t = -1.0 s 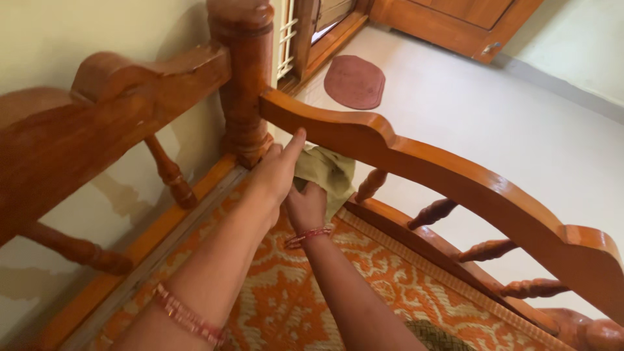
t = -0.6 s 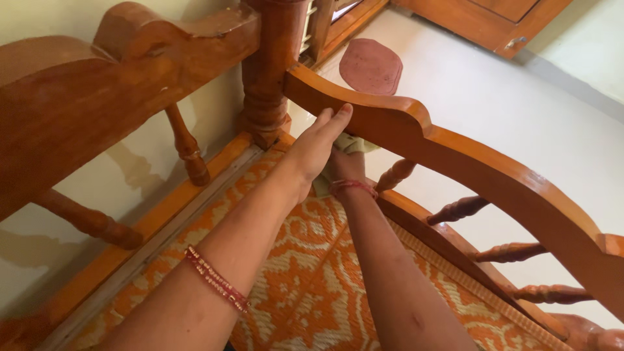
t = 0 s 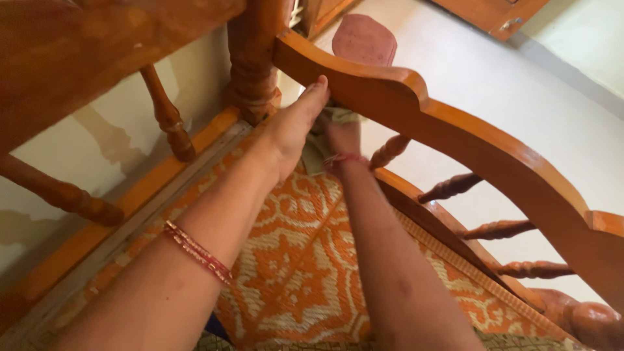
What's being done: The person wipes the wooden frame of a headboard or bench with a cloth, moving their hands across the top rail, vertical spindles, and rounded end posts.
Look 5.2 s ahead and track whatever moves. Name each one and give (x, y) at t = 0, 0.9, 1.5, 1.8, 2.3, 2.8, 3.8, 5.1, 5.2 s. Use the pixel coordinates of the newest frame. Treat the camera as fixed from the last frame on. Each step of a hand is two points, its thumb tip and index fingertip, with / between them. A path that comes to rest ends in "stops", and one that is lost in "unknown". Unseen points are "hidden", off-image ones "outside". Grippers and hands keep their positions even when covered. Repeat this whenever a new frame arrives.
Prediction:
olive green cloth: (327, 137) (353, 135) (354, 128) (355, 112) (357, 118) (350, 111) (374, 89) (402, 101) (389, 93)
left hand: (319, 82)/(323, 82) (336, 87)/(324, 84) (336, 81)/(326, 80) (336, 78)/(326, 76) (333, 73)/(321, 74) (323, 57)/(317, 60) (350, 97)/(324, 71) (340, 91)/(315, 60) (346, 91)/(320, 60)
right hand: (313, 114)/(319, 103) (308, 141)/(311, 137) (304, 147)/(305, 113) (306, 117)/(298, 86) (331, 156)/(315, 125) (315, 137)/(311, 111) (335, 53)/(346, 84) (375, 118)/(372, 69) (355, 112)/(349, 66)

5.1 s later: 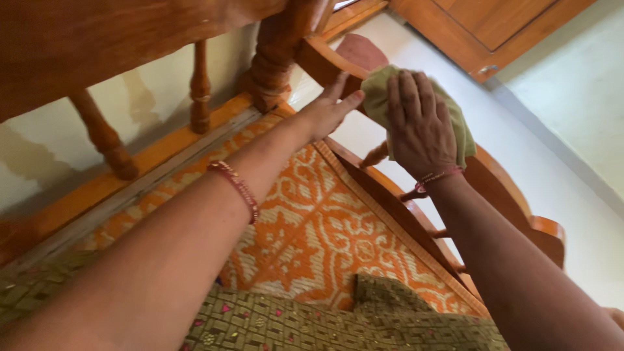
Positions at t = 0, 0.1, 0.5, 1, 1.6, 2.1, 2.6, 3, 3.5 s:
olive green cloth: (414, 109) (404, 102) (403, 91) (421, 116) (380, 81) (375, 79) (354, 79) (370, 86) (439, 133)
left hand: (364, 94)/(343, 67) (368, 95)/(347, 68) (374, 90)/(349, 64) (374, 96)/(348, 72) (330, 55)/(316, 55) (310, 54)/(294, 57) (316, 52)/(299, 53) (323, 54)/(309, 51) outside
right hand: (390, 120)/(396, 80) (373, 113)/(377, 75) (361, 87)/(376, 66) (389, 125)/(432, 98) (320, 59)/(334, 59) (325, 131)/(320, 57) (330, 106)/(310, 81) (339, 98)/(347, 75) (416, 129)/(439, 116)

